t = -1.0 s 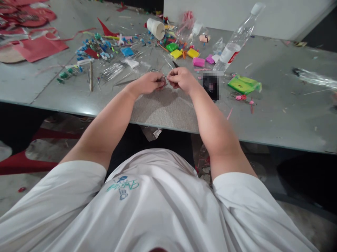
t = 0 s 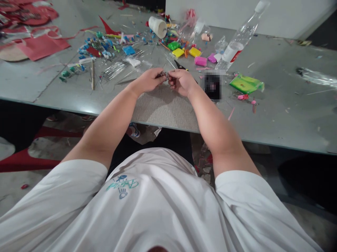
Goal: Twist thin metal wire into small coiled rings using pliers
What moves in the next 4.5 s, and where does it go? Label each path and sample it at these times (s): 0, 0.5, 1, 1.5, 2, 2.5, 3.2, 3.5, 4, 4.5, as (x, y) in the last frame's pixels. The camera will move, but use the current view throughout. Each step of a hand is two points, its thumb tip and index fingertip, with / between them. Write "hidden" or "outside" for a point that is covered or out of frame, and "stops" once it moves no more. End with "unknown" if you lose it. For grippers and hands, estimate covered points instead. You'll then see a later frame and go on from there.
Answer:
left hand: (165, 79)/(160, 81) (166, 78)/(161, 81) (163, 72)/(163, 67) (163, 76)/(166, 73) (165, 72)/(168, 69) (167, 72)/(166, 71) (169, 73)/(163, 76) (169, 76)/(163, 77) (169, 82)/(162, 82) (168, 83)/(163, 83)
right hand: (162, 68)/(171, 76) (163, 71)/(170, 77) (165, 68)/(169, 73) (163, 66)/(168, 73) (161, 66)/(167, 73) (162, 71)/(166, 75) (162, 62)/(167, 74) (161, 69)/(168, 75) (162, 74)/(167, 78) (161, 74)/(168, 75)

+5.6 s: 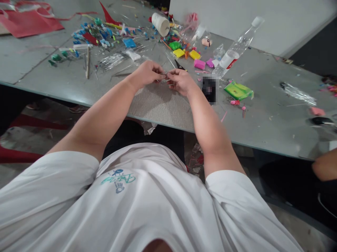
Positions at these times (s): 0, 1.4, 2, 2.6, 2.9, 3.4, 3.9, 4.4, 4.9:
right hand: (162, 70)/(168, 75) (163, 71)/(165, 75) (160, 74)/(166, 78) (159, 76)/(166, 79) (159, 75)/(166, 78) (160, 76)/(166, 78) (161, 77)/(167, 78) (163, 75)/(165, 75) (167, 77)/(166, 76)

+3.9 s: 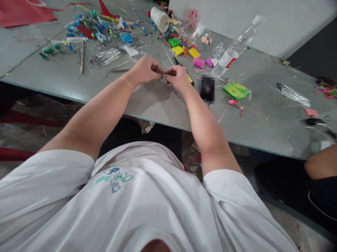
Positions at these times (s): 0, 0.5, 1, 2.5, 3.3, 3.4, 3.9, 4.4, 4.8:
left hand: (162, 78)/(164, 76) (162, 76)/(163, 73) (162, 78)/(163, 72) (163, 74)/(163, 72) (162, 77)/(162, 76) (162, 75)/(162, 73) (160, 73)/(159, 70) (162, 72)/(160, 70) (158, 72)/(159, 71)
right hand: (160, 75)/(165, 75) (161, 73)/(164, 73) (165, 74)/(164, 74) (160, 65)/(168, 75) (190, 65)/(196, 71) (206, 77)/(212, 82) (206, 95)/(215, 94) stops

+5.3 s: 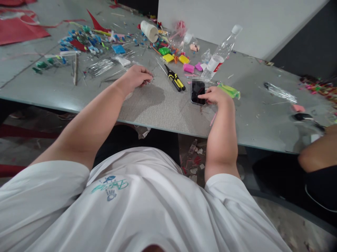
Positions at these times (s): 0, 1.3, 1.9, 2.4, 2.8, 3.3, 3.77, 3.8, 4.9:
left hand: (149, 79)/(151, 79) (150, 81)/(152, 80) (153, 82)/(153, 82) (154, 81)/(154, 80) (152, 82)/(153, 80) (153, 80)/(154, 80) (156, 81)/(153, 80) stops
right hand: (198, 98)/(207, 96) (199, 97)/(205, 98) (195, 80)/(195, 86) (152, 71)/(157, 80) (152, 77)/(155, 83) (154, 77)/(156, 83) (154, 78)/(156, 83) (154, 78)/(156, 83) (152, 77)/(154, 79)

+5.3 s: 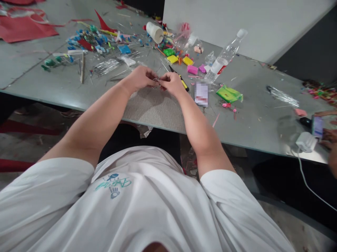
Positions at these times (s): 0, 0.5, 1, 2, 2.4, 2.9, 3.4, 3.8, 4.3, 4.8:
left hand: (161, 86)/(157, 80) (162, 86)/(156, 81) (161, 82)/(159, 81) (157, 81)/(156, 82) (156, 80)/(156, 81) (156, 80)/(157, 80) (155, 80)/(154, 79) (157, 77)/(156, 76) (158, 79)/(158, 77) (156, 80)/(159, 79)
right hand: (153, 79)/(159, 81) (156, 79)/(160, 84) (158, 78)/(161, 81) (156, 78)/(161, 80) (154, 76)/(159, 79) (156, 75)/(160, 77) (155, 76)/(158, 78) (159, 72)/(162, 75) (155, 70)/(164, 78) (155, 70)/(163, 80)

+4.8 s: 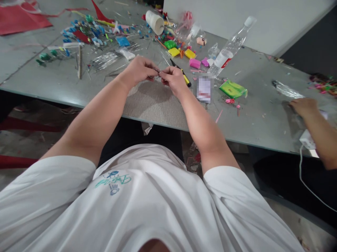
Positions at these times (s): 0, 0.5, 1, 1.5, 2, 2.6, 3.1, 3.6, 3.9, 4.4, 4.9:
right hand: (155, 64)/(163, 74) (157, 68)/(163, 72) (155, 63)/(162, 73) (157, 65)/(161, 68) (156, 68)/(161, 73) (155, 78)/(161, 80) (155, 72)/(160, 76) (154, 71)/(162, 75) (156, 72)/(163, 74) (158, 70)/(163, 71) (158, 70)/(163, 72)

